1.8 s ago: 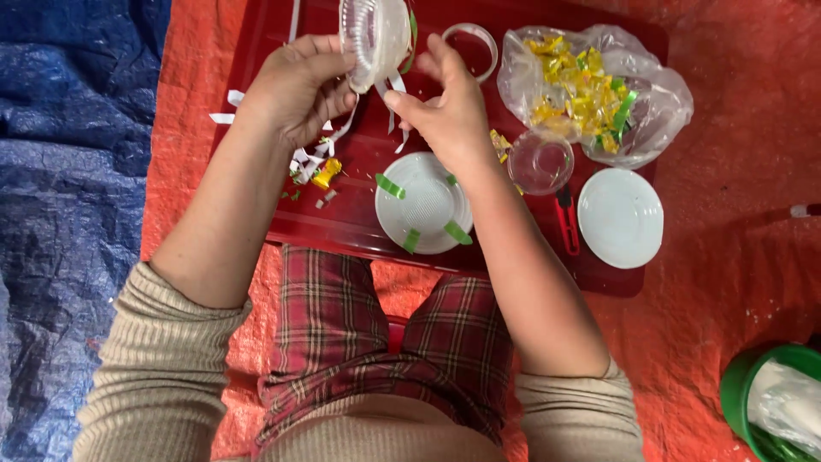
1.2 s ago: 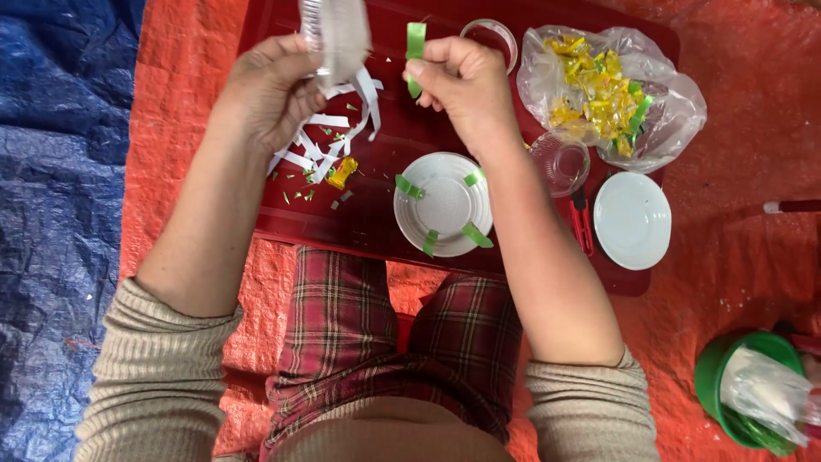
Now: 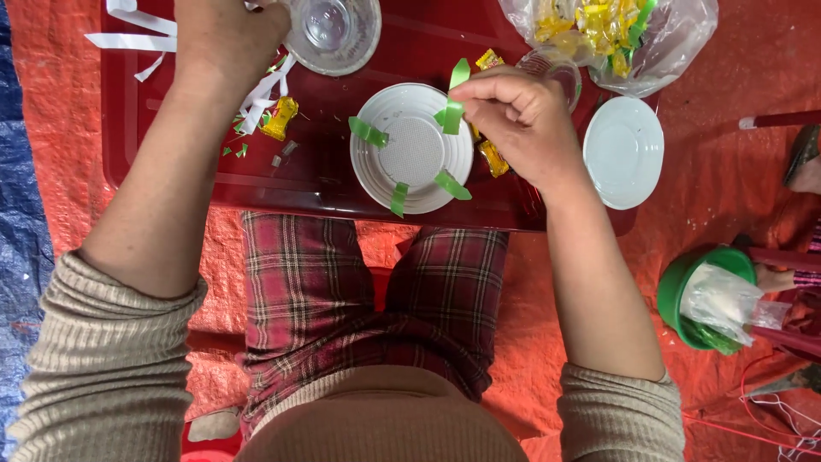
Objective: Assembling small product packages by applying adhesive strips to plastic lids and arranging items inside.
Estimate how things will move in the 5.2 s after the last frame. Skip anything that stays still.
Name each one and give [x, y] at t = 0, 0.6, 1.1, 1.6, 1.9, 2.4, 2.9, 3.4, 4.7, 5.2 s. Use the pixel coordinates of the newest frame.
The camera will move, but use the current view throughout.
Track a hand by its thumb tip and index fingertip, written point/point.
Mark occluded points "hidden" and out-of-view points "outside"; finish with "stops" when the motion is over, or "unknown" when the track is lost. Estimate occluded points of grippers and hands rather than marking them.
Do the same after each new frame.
clear plastic cup with tape-covered rim: [330, 28] [319, 32] [286, 6] [120, 48] outside [202, 137] [369, 27] [372, 28] hidden [350, 54]
pointed green ribbon strip: [455, 96] [401, 106] [368, 77] [328, 19] outside [353, 18] [546, 194] [505, 185] [328, 250] [247, 219]
left hand: [265, 11]/outside [262, 20]/[262, 0] outside unknown
right hand: [465, 110]/[454, 95] [410, 102]/[399, 90] [365, 58]/[358, 55] outside outside outside [567, 182]/[564, 172] [522, 183]/[526, 162] [516, 188]/[527, 176] [322, 209]/[318, 193]

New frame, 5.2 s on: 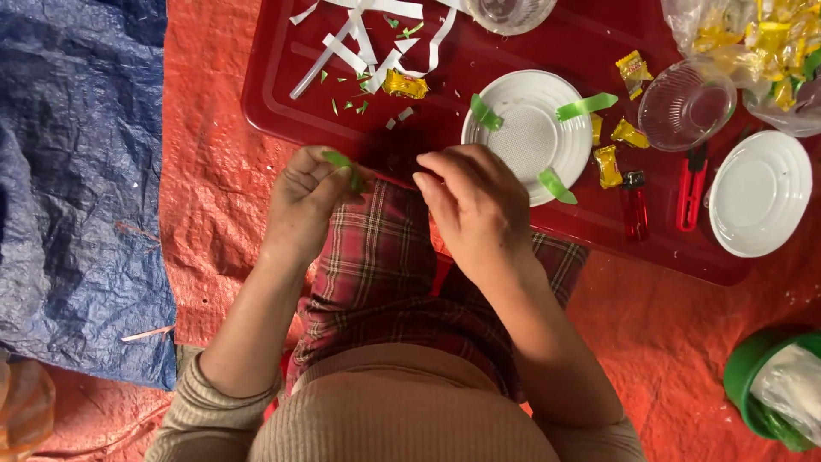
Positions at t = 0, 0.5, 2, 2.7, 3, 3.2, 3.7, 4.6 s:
pointed green ribbon strip: [343, 167] [371, 124] [397, 137] [453, 210] [452, 257] [450, 275] [463, 294] [469, 289]
red lighter: [634, 204] [635, 195] [644, 240] [550, 283] [517, 295] [507, 306] [505, 312] [512, 306]
small translucent glue stick piece: [390, 123] [390, 123] [425, 149] [483, 227] [495, 272] [496, 285] [504, 296] [511, 293]
left hand: [346, 170]/[345, 159] [364, 136]/[382, 125] [415, 153]/[415, 141] [469, 226]/[479, 209] [486, 275]/[490, 257] [482, 289]/[487, 271] [488, 294]/[500, 289] [494, 295]/[502, 288]
right hand: [423, 175]/[424, 158] [634, 223]/[644, 209] [668, 234]/[659, 210] [557, 280]/[527, 263] [526, 273]/[487, 299] [507, 273]/[486, 312] [508, 281]/[486, 318] [507, 281]/[488, 310]

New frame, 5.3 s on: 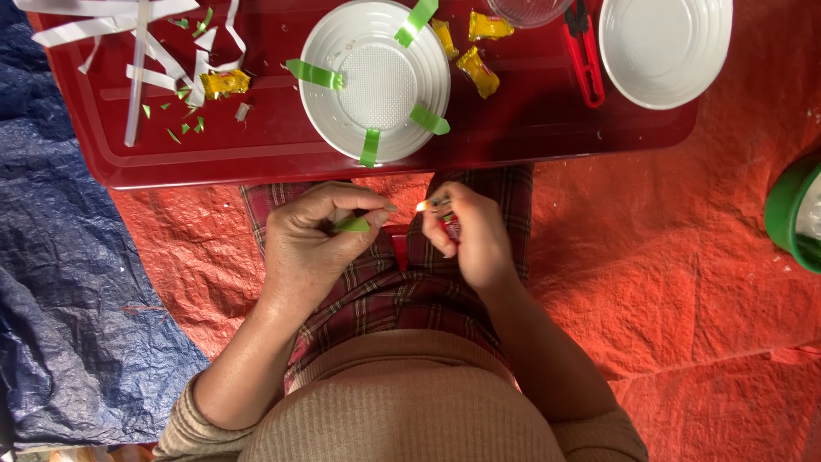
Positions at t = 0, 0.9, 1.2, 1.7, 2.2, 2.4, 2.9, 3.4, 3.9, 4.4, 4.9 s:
pointed green ribbon strip: [351, 225] [349, 22] [350, 26] [353, 30] [367, 37] [367, 36] [362, 40] [356, 33] [275, 21] [214, 77] [222, 6]
red lighter: [449, 222] [557, 83] [555, 81] [555, 77] [556, 78] [552, 79] [546, 86] stops
left hand: [384, 212]/[383, 200] [339, 20]/outside [339, 18]/outside [347, 10]/outside [352, 13]/[362, 5] [353, 19]/[366, 10] [347, 18]/[352, 15] [335, 31]/[347, 28] [278, 30]/[289, 13] [220, 84]/[230, 44] outside
right hand: [452, 187]/[429, 224] [544, 96]/[566, 70] [541, 92]/[569, 63] [533, 86]/[565, 60] [534, 83]/[567, 60] [531, 83]/[563, 61] [429, 61]/[425, 47] [379, 98]/[384, 68] [378, 98]/[387, 73] [381, 109]/[382, 75] [382, 114]/[381, 70]

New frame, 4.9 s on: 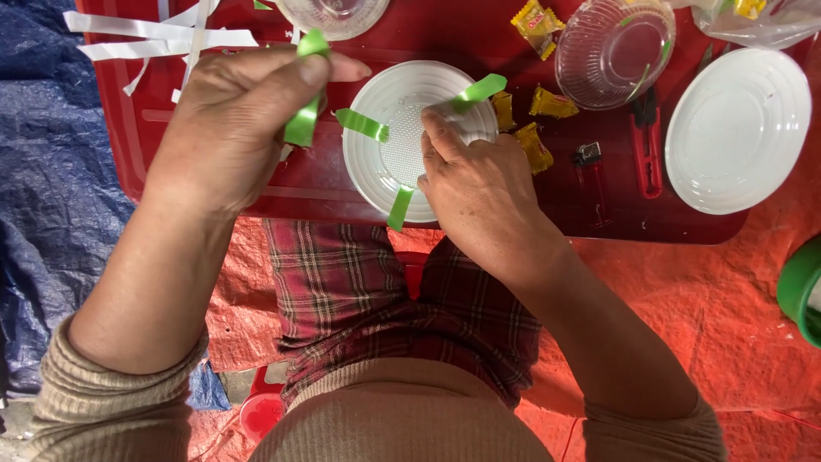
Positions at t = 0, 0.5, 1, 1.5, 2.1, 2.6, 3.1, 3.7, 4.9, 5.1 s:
pointed green ribbon strip: [307, 90] [408, 90] [422, 78] [420, 77] [420, 82] [424, 83] [425, 82] [421, 75] [396, 87] [396, 87]
left hand: [321, 72]/[346, 62] [416, 74]/[432, 65] [408, 65]/[421, 68] [408, 68]/[423, 67] [407, 66]/[425, 69] [412, 64]/[423, 71] [413, 69]/[424, 72] [407, 65]/[432, 30] [305, 207]/[306, 185] [335, 218]/[337, 203]
right hand: [429, 176]/[437, 136] [434, 175]/[440, 132] [437, 175]/[440, 133] [439, 176]/[441, 137] [443, 175]/[441, 137] [454, 167]/[445, 137] [449, 160]/[451, 160] [429, 174]/[449, 164] [526, 227]/[529, 193] [509, 256]/[506, 230]

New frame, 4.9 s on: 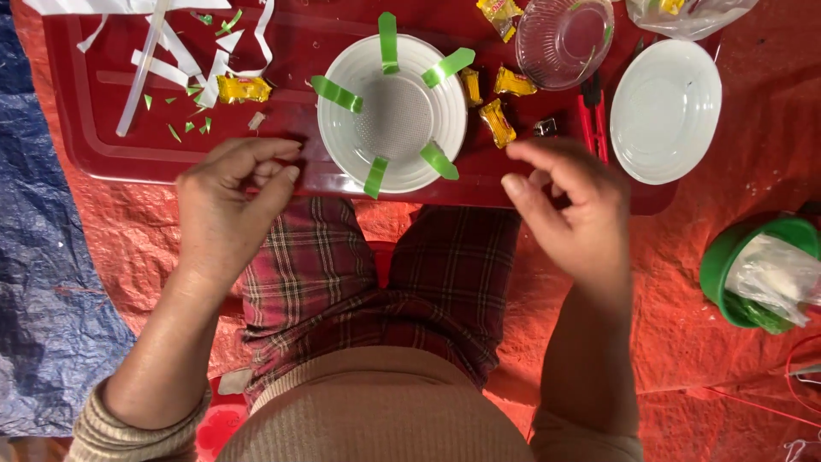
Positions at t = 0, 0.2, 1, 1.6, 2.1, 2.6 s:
left hand: [287, 171]/[290, 147] [316, 185]/[320, 167] [313, 133]/[291, 98] [308, 9]/outside outside outside
right hand: [504, 180]/[509, 146] [486, 215]/[484, 191] [468, 236]/[464, 218] [451, 268]/[447, 250] [458, 272]/[453, 251] [421, 112]/[423, 11]

